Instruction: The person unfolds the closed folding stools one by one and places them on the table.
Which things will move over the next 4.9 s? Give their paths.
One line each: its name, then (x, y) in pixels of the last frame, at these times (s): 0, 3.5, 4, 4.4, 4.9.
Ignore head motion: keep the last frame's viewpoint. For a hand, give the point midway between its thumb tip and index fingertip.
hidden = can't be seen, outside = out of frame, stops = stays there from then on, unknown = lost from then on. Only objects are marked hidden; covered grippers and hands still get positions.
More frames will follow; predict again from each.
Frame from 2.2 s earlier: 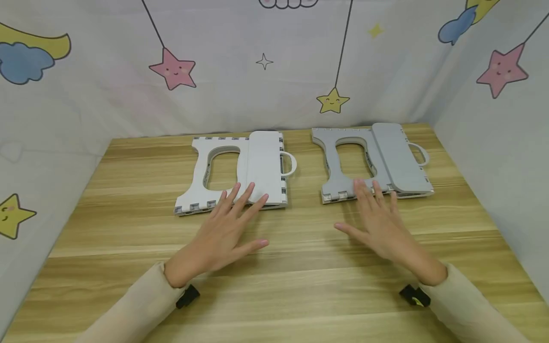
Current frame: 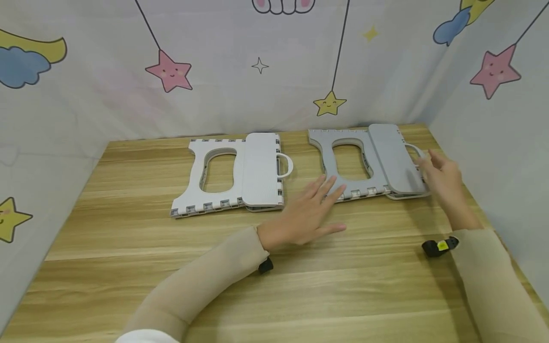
gray folding stool: (371, 164) (366, 135) (352, 131) (341, 130) (328, 129)
left hand: (340, 204) (333, 193) (327, 190) (321, 186) (313, 184)

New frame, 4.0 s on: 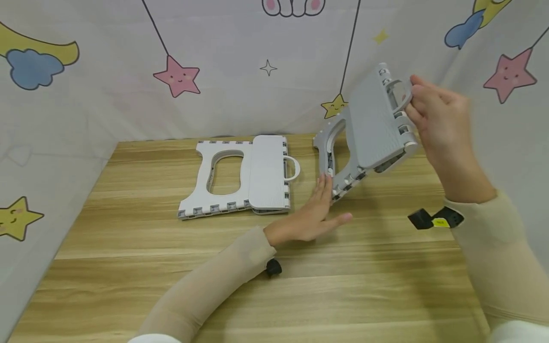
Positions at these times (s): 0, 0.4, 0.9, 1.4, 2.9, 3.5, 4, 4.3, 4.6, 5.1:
gray folding stool: (362, 134) (351, 133) (338, 132) (327, 134) stops
left hand: (334, 193) (329, 190) (321, 187) (316, 184) (316, 174) stops
right hand: (405, 86) (377, 78) (340, 74) (316, 77) (338, 75) (345, 139) (320, 177) (319, 180) (321, 180) (331, 180)

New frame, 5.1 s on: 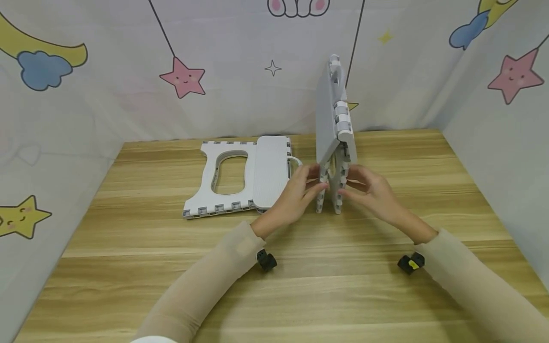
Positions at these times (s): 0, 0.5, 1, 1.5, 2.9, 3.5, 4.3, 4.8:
gray folding stool: (335, 133) (342, 134) (347, 135) (351, 137) (360, 139) (361, 140) stops
right hand: (335, 180) (346, 180) (355, 181) (363, 181) (376, 181) (381, 182) (386, 182) (386, 182)

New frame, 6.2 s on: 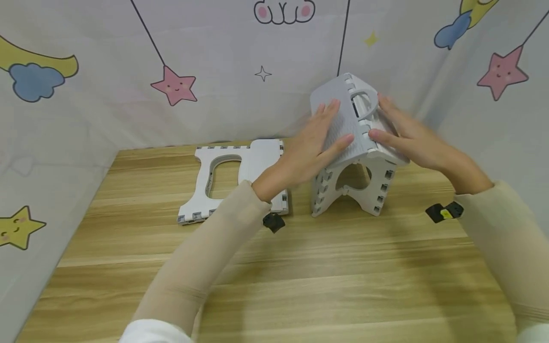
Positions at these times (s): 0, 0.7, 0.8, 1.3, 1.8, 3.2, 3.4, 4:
left hand: (338, 119) (348, 123) (348, 123) (349, 125) (351, 131) unknown
right hand: (370, 113) (366, 113) (366, 113) (367, 115) (365, 121) stops

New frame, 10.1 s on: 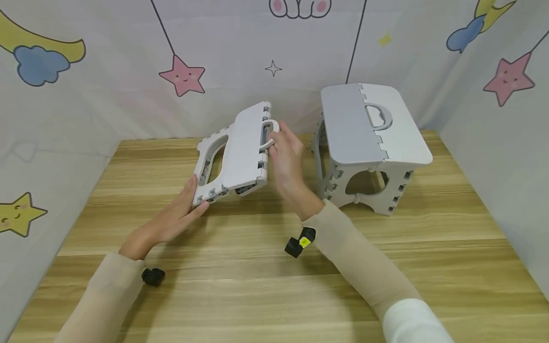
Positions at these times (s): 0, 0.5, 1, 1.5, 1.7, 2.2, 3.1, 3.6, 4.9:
white folding stool: (234, 155) (222, 148) (210, 145) (191, 146) (186, 145) (176, 144) (160, 145) stops
left hand: (199, 188) (191, 183) (184, 180) (177, 181) (174, 184) (166, 186) (161, 184) (163, 185) (152, 176)
right hand: (271, 128) (246, 109) (223, 97) (193, 86) (180, 83) (147, 89) (118, 76) (114, 80) (129, 78)

